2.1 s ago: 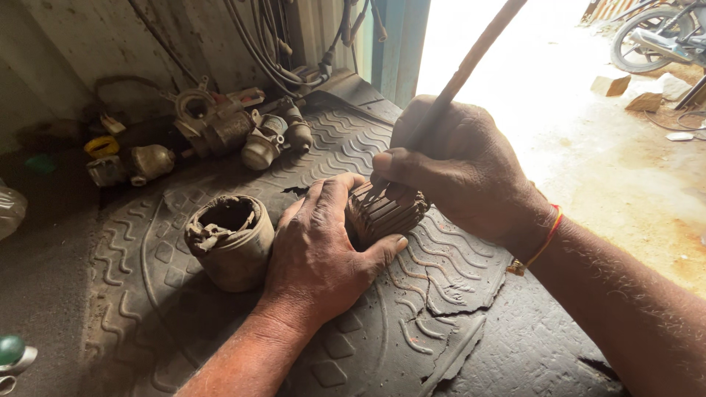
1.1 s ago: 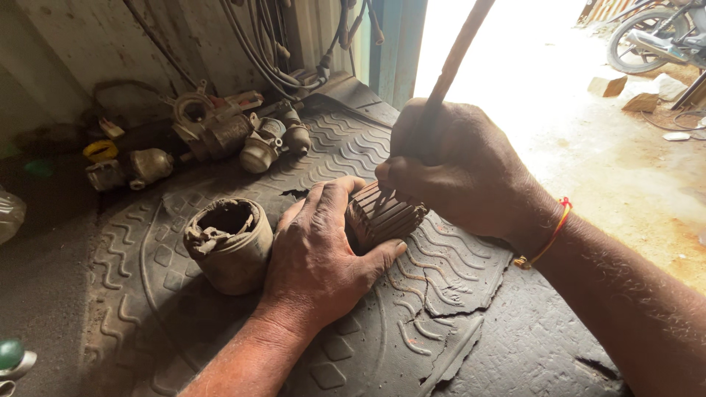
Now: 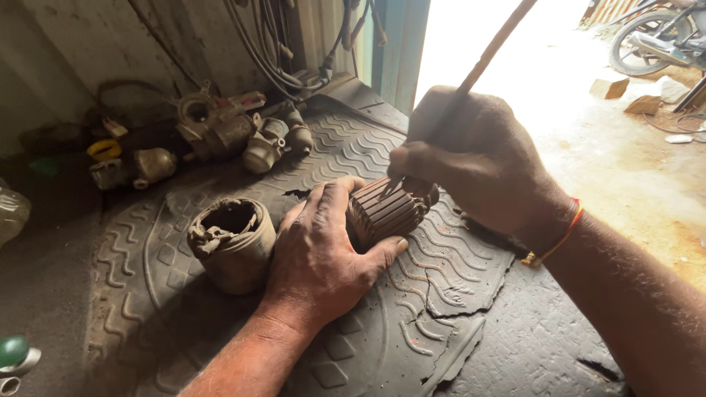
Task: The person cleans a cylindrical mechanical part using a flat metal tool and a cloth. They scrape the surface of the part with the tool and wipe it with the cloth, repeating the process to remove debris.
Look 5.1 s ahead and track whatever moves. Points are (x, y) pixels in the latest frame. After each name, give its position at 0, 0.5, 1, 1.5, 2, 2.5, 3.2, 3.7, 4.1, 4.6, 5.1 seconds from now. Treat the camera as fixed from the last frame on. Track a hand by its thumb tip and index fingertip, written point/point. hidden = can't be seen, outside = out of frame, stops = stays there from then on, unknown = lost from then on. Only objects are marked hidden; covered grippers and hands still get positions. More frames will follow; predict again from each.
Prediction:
flat metal scraping blade: (468, 84) (445, 98) (453, 80) (446, 98) (439, 100) (477, 70) (461, 86) (447, 92) (443, 96) (442, 97) (436, 97)
right hand: (400, 153)/(411, 162) (375, 173)/(393, 177) (396, 168)/(418, 159) (373, 174)/(400, 178) (368, 184)/(395, 182) (409, 152)/(433, 152) (398, 161)/(416, 162) (385, 170)/(410, 169) (375, 172)/(402, 167) (373, 175)/(402, 172) (376, 178)/(402, 174)

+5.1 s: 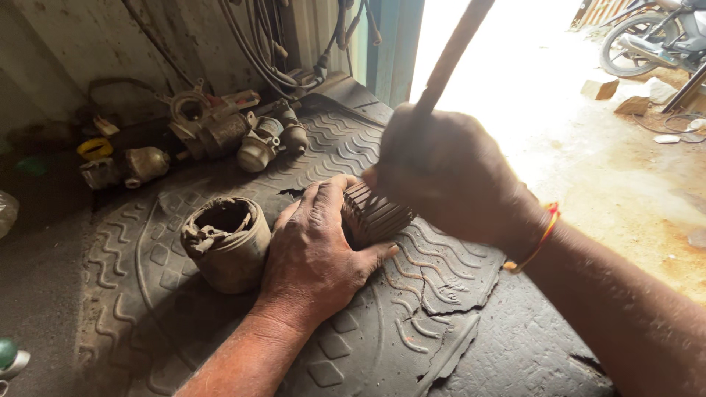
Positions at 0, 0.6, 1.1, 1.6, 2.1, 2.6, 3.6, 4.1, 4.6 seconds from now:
flat metal scraping blade: (431, 95) (432, 97) (457, 83) (448, 86) (449, 80) (442, 85) (450, 81) (468, 67) (414, 150)
right hand: (371, 176)/(398, 172) (367, 181)/(392, 178) (393, 150)/(408, 159) (383, 157)/(404, 160) (382, 159)/(409, 158) (375, 156)/(396, 163) (390, 158)/(411, 162) (452, 135)/(450, 124) (435, 169)/(433, 170)

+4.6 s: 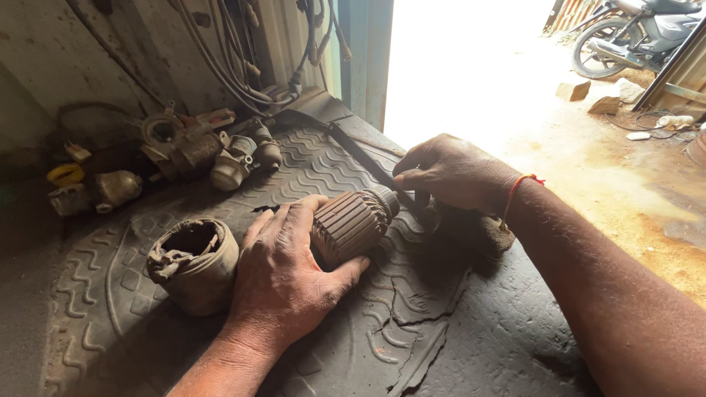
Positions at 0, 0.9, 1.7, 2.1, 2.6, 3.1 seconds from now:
flat metal scraping blade: (373, 165) (326, 160) stops
dirty brown cloth: (474, 228) (437, 205) (430, 247) (409, 257) stops
cylindrical grooved motor armature: (350, 224) (346, 223) (341, 224) (336, 230) stops
left hand: (361, 263)/(327, 200) (360, 258)/(317, 199) (359, 255)/(315, 204) stops
right hand: (398, 181)/(398, 182) (409, 120)/(398, 115) (382, 198)/(366, 192) (360, 225)/(337, 219) (351, 221)/(331, 213) (348, 210)/(333, 205)

